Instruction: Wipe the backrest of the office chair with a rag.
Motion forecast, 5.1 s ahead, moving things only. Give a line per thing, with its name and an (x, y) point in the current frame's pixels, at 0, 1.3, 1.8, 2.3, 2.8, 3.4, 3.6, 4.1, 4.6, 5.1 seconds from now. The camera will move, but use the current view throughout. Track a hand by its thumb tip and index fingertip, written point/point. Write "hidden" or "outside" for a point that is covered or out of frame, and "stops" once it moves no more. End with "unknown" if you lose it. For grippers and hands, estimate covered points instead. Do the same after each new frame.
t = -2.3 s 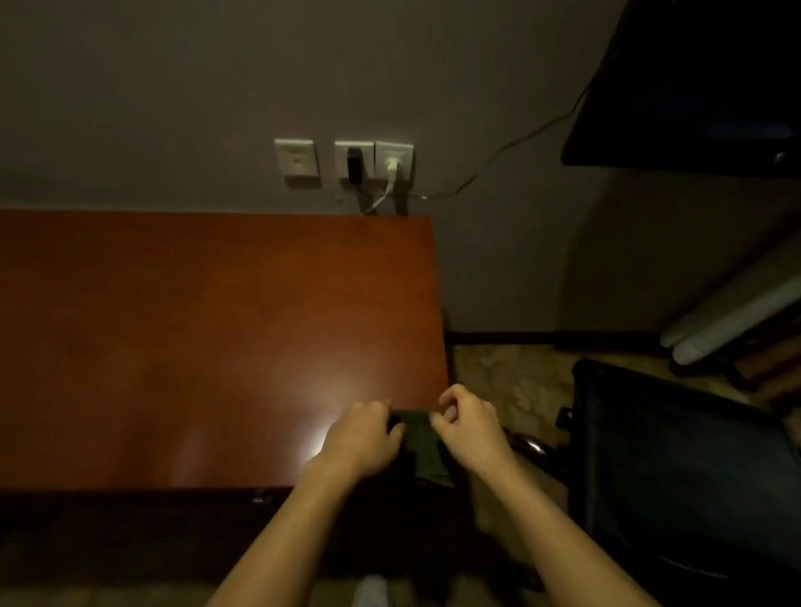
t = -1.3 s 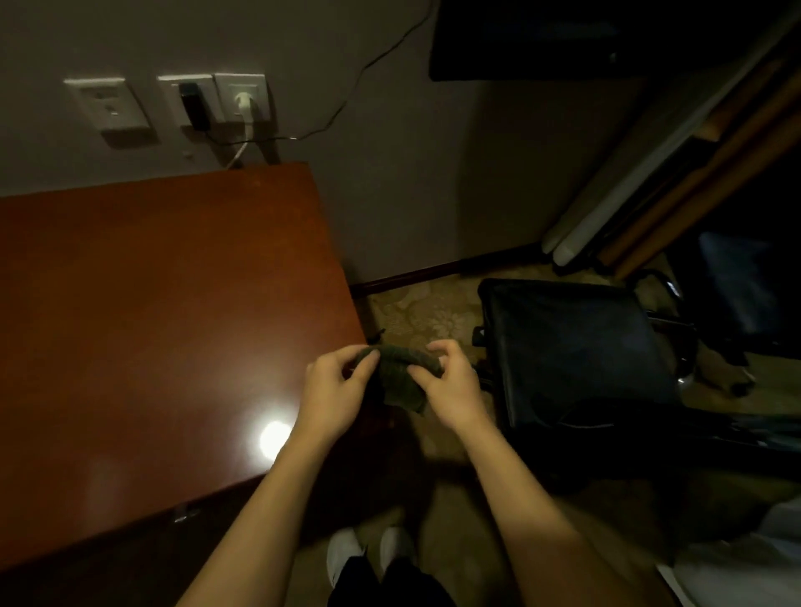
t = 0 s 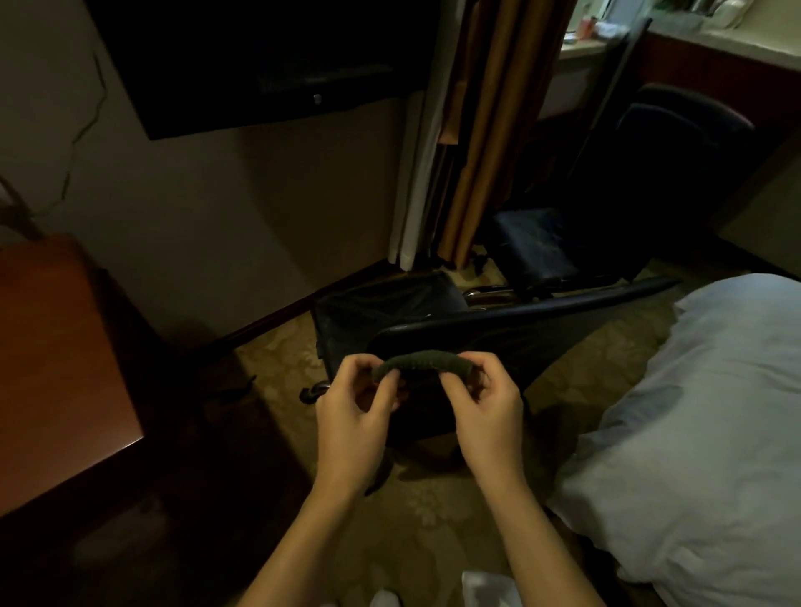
dark green rag: (423, 369) (469, 382) (471, 411) (440, 347) (436, 338) (474, 324) (462, 330) (471, 334) (490, 337) (533, 325)
left hand: (393, 372)/(392, 366) (442, 384)/(439, 377) (443, 421)/(439, 416) (407, 347)/(395, 347) (409, 337)/(401, 350) (458, 324)/(430, 335) (444, 333)/(425, 352) (439, 335)/(422, 347) (458, 337)/(444, 345) (509, 327)/(498, 333)
right hand: (444, 372)/(449, 360) (495, 392)/(490, 382) (492, 404)/(498, 399) (467, 336)/(484, 343) (452, 329)/(471, 341) (494, 310)/(510, 315) (485, 327)/(500, 324) (496, 326)/(511, 323) (519, 331)/(530, 325) (562, 316)/(571, 312)

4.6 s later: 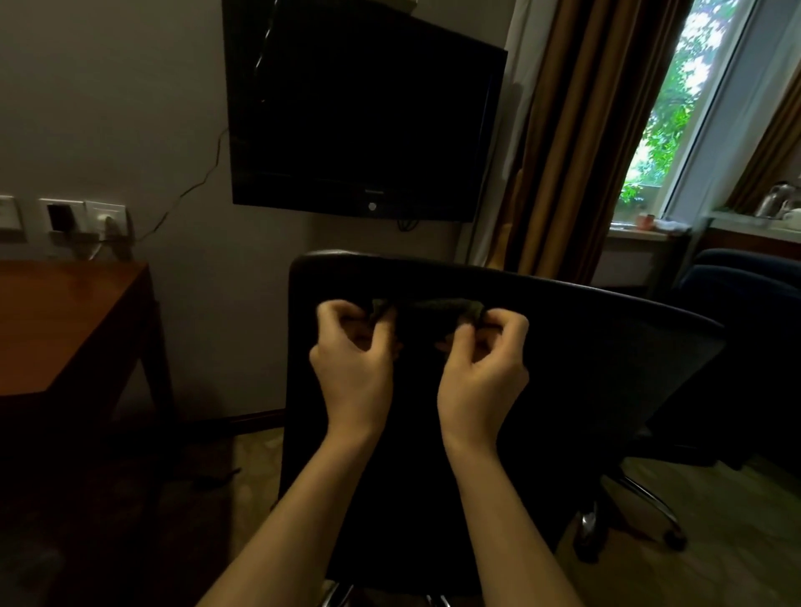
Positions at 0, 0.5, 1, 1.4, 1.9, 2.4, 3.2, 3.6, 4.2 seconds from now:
dark green rag: (425, 317) (466, 280) (481, 337) (534, 285) (556, 336) (574, 350) (646, 346) (673, 351) (598, 398)
left hand: (385, 308)/(363, 309) (428, 267)/(415, 274) (439, 326)/(435, 343) (495, 276)/(485, 292) (514, 329)/(529, 347) (541, 340)/(538, 343) (612, 342)/(614, 343) (646, 342)/(642, 346) (568, 383)/(562, 378)
right hand: (466, 320)/(481, 313) (509, 281)/(523, 280) (517, 334)/(530, 330) (579, 282)/(591, 281) (593, 334)/(609, 327) (608, 360)/(620, 349) (669, 356)/(682, 345) (701, 354)/(716, 349) (631, 395)/(639, 385)

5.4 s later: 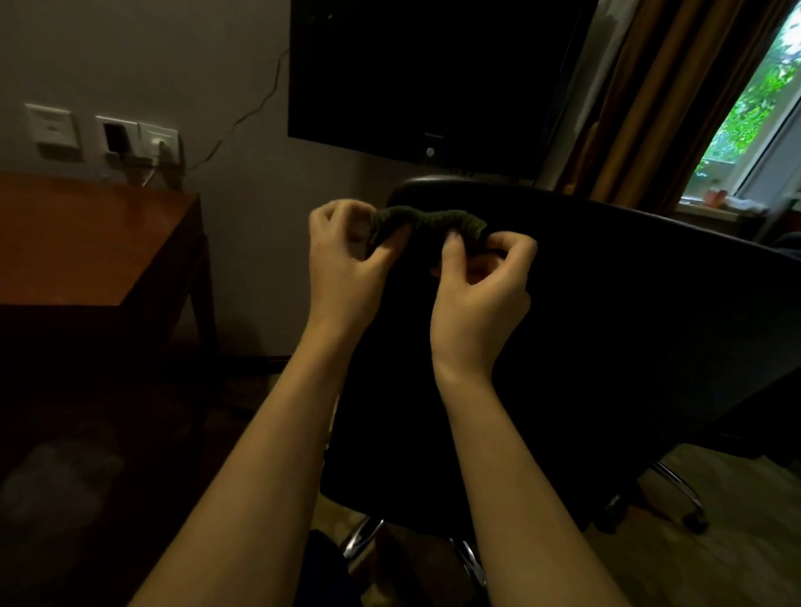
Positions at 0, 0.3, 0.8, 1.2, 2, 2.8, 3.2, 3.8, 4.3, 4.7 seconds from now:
dark green rag: (427, 230) (421, 267) (393, 352) (393, 365) (418, 426) (370, 502) (363, 489) (369, 481) (364, 500) (361, 424)
left hand: (400, 226)/(380, 224) (398, 266)/(384, 266) (374, 348)/(362, 347) (382, 356)/(368, 361) (402, 420)/(387, 426) (359, 503)/(354, 500) (349, 490)/(346, 484) (350, 472)/(347, 472) (348, 492)/(347, 489) (345, 420)/(342, 416)
right hand: (457, 231)/(483, 234) (450, 269)/(479, 266) (414, 360)/(438, 358) (425, 376)/(436, 380) (441, 424)/(447, 413) (383, 510)/(392, 509) (380, 495)/(385, 495) (386, 482)/(400, 484) (379, 504)/(384, 503) (386, 434)/(396, 430)

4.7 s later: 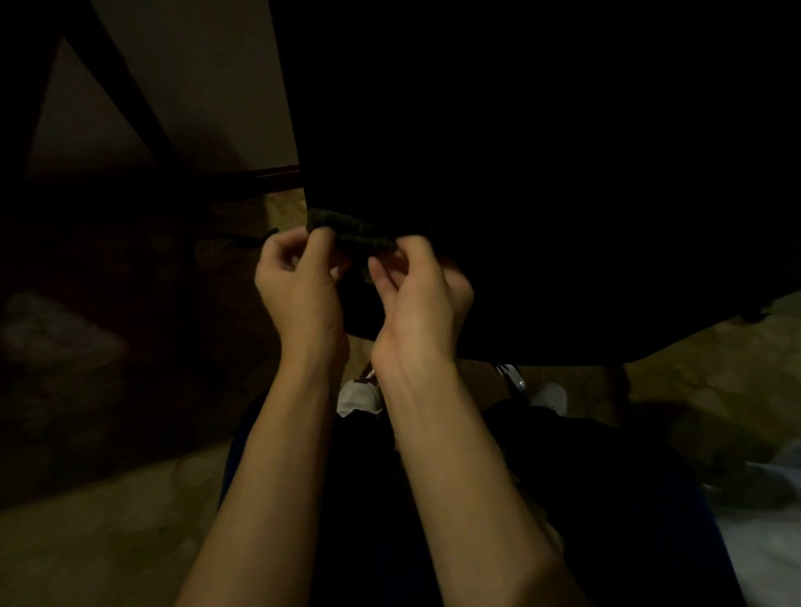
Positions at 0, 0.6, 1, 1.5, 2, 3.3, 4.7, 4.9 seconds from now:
dark green rag: (353, 238) (421, 351) (465, 304) (474, 333) (502, 353) (557, 357) (619, 348) (632, 340)
left hand: (325, 233)/(318, 227) (406, 340)/(416, 340) (440, 291)/(449, 287) (451, 314)/(456, 322) (478, 349)/(477, 338) (521, 352)/(526, 349) (597, 344)/(579, 344) (600, 338)/(574, 343)
right hand: (397, 250)/(415, 243) (441, 353)/(449, 350) (498, 298)/(507, 287) (503, 327)/(505, 321) (531, 348)/(534, 341) (593, 355)/(584, 347) (646, 342)/(634, 336) (657, 331)/(645, 324)

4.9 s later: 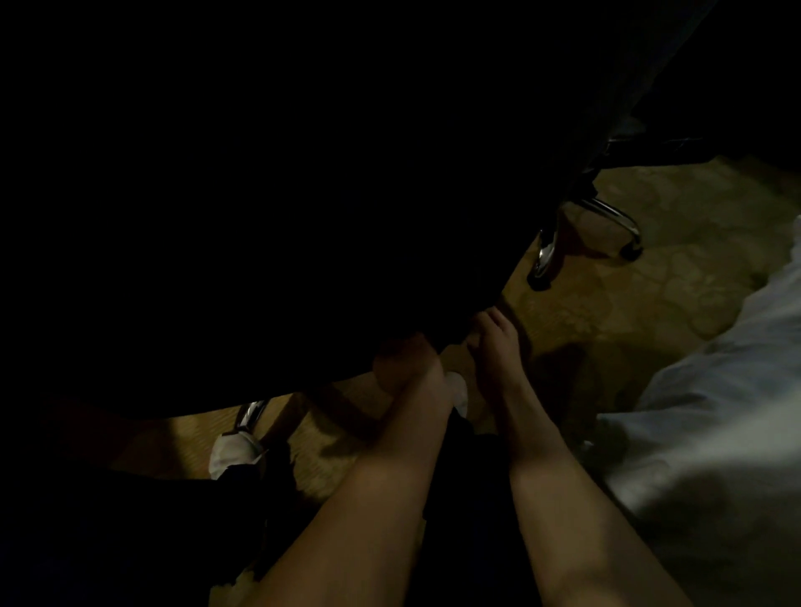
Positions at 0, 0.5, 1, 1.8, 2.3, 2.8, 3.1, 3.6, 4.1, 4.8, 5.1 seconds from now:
dark green rag: (447, 329) (455, 329) (432, 386) (418, 316) (380, 352) (287, 348) (208, 361) (113, 351) outside hidden hidden
left hand: (407, 338)/(395, 347) (415, 335)/(410, 347) (405, 385)/(402, 373) (371, 311)/(365, 308) (345, 360)/(351, 348) (234, 350)/(238, 334) (163, 366)/(167, 350) (62, 353)/(74, 347) outside unknown
right hand: (469, 313)/(460, 308) (472, 311)/(478, 296) (447, 379)/(442, 368) (450, 295)/(447, 272) (416, 335)/(420, 330) (323, 329)/(331, 319) (246, 352)/(257, 336) (145, 344)/(163, 329) outside unknown

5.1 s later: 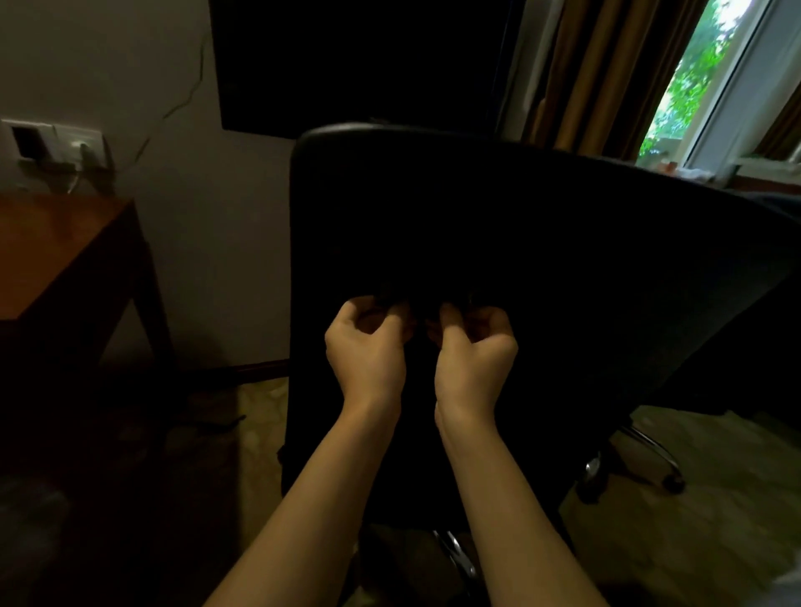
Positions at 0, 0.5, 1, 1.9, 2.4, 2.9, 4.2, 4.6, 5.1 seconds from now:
dark green rag: (423, 307) (412, 445) (415, 462) (547, 228) (516, 338) (469, 447) (496, 376) (540, 280) (583, 356)
left hand: (404, 301)/(394, 290) (393, 442)/(386, 429) (391, 460)/(388, 448) (506, 216)/(503, 217) (478, 329)/(479, 331) (442, 443)/(444, 443) (465, 372)/(471, 373) (505, 265)/(503, 263) (545, 345)/(552, 350)
right hand: (446, 302)/(459, 297) (430, 445)/(438, 436) (438, 460)/(439, 456) (580, 228)/(578, 230) (544, 331)/(542, 332) (491, 443)/(492, 439) (526, 372)/(521, 370) (583, 276)/(577, 276) (602, 346)/(601, 352)

